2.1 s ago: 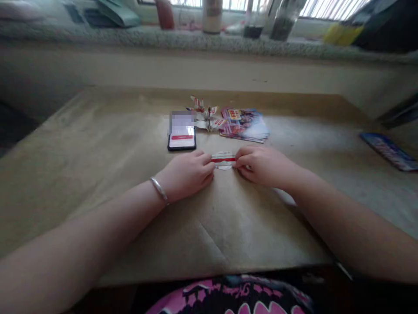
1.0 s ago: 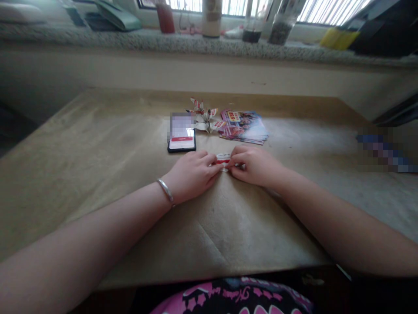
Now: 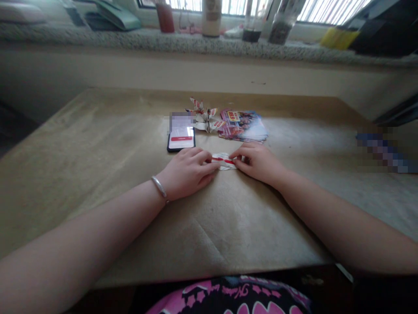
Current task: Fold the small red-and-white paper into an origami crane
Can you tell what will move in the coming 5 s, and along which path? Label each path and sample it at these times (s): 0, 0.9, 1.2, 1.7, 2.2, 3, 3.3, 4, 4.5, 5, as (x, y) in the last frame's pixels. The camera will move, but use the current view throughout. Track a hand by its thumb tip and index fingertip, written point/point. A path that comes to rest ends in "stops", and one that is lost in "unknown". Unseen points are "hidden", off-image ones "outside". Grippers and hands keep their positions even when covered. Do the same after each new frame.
left hand: (215, 175)/(221, 167) (217, 175)/(222, 165) (218, 174)/(218, 170) (215, 169)/(213, 170) (214, 170)/(211, 168) (217, 171)/(215, 172) (217, 173)/(217, 172) (215, 176)/(222, 169) (218, 176)/(221, 170) (217, 176)/(218, 172)
right hand: (236, 161)/(230, 160) (231, 168)/(224, 167) (225, 172)/(226, 170) (223, 174)/(220, 169) (220, 174)/(219, 169) (223, 169)/(225, 168) (225, 170)/(227, 170) (226, 166)/(228, 166) (229, 169)/(227, 170) (229, 169)/(228, 171)

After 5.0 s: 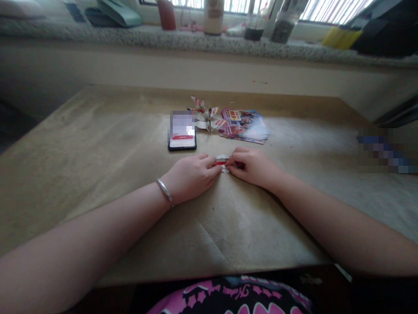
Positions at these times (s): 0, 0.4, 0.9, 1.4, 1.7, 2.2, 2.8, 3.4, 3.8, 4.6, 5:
left hand: (218, 176)/(219, 171) (219, 175)/(219, 171) (217, 176)/(221, 171) (217, 176)/(222, 169) (216, 176)/(224, 168) (215, 178)/(223, 170) (209, 176)/(213, 174) (206, 170)/(216, 175) (208, 171)/(212, 174) (211, 172)/(219, 168) (212, 170)/(220, 158)
right hand: (230, 168)/(228, 170) (230, 167)/(229, 169) (229, 166)/(228, 167) (231, 168)/(228, 171) (234, 168)/(229, 170) (238, 169)/(234, 172) (243, 169)/(238, 173) (244, 169)/(238, 174) (244, 170)/(238, 173) (231, 170)/(227, 160) (232, 170)/(231, 160)

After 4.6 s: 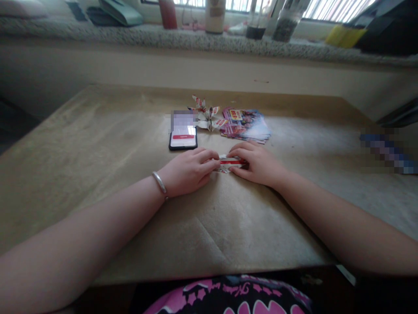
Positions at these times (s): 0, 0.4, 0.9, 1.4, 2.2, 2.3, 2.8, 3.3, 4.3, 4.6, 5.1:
left hand: (211, 171)/(219, 167) (213, 169)/(221, 157) (215, 166)/(222, 161) (218, 168)/(222, 155) (218, 165)/(219, 163) (217, 164)/(217, 164) (218, 165)/(219, 165) (217, 170)/(220, 170) (214, 170)/(216, 169) (214, 169)/(214, 170) (216, 168)/(213, 167)
right hand: (232, 170)/(228, 160) (233, 169)/(231, 159) (230, 170)/(224, 148) (232, 165)/(229, 163) (228, 165)/(225, 163) (226, 168)/(224, 163) (228, 165)/(227, 164) (229, 168)/(226, 169) (224, 173)/(222, 168) stops

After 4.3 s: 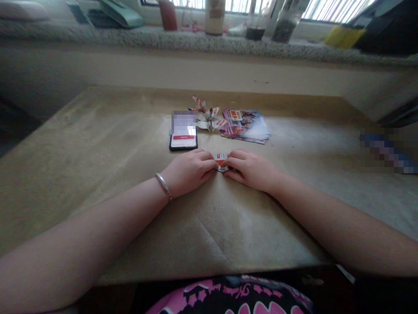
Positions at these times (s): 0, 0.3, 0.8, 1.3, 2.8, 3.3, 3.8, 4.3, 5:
right hand: (224, 173)/(223, 168) (223, 173)/(223, 170) (222, 173)/(222, 169) (223, 165)/(226, 167) (226, 163)/(227, 165) (228, 166)/(226, 167) stops

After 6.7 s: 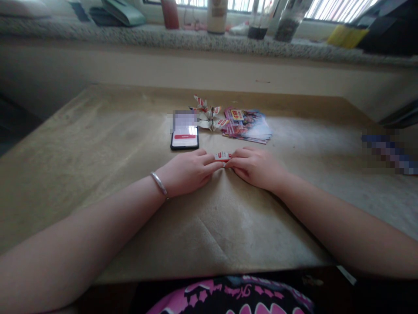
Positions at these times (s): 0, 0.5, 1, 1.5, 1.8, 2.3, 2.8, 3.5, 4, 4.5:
left hand: (213, 173)/(223, 166) (213, 172)/(223, 165) (209, 173)/(213, 170) (208, 174)/(208, 174) (210, 173)/(209, 172) (218, 176)/(221, 169) (224, 185)/(227, 166) (220, 176)/(227, 162) (221, 175)/(222, 161) (219, 169)/(227, 162)
right hand: (233, 167)/(225, 167) (233, 166)/(227, 166) (238, 169)/(232, 170) (242, 169)/(234, 171) (241, 168)/(233, 171) (238, 162)/(228, 163) (237, 162)/(230, 163) (238, 162)/(228, 163) (233, 167)/(223, 165) (228, 173)/(226, 170)

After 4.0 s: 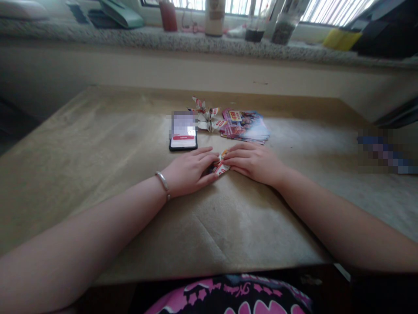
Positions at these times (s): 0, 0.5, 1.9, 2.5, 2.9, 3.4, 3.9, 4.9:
left hand: (219, 176)/(221, 162) (217, 170)/(225, 163) (212, 172)/(221, 166) (214, 171)/(221, 166) (214, 171)/(219, 166) (214, 171)/(218, 167) (216, 171)/(219, 166) (208, 172)/(209, 170)
right hand: (231, 168)/(221, 165) (227, 174)/(224, 171) (225, 162)/(225, 165) (230, 166)/(226, 168) (229, 166)/(226, 168) (231, 168)/(227, 170) stops

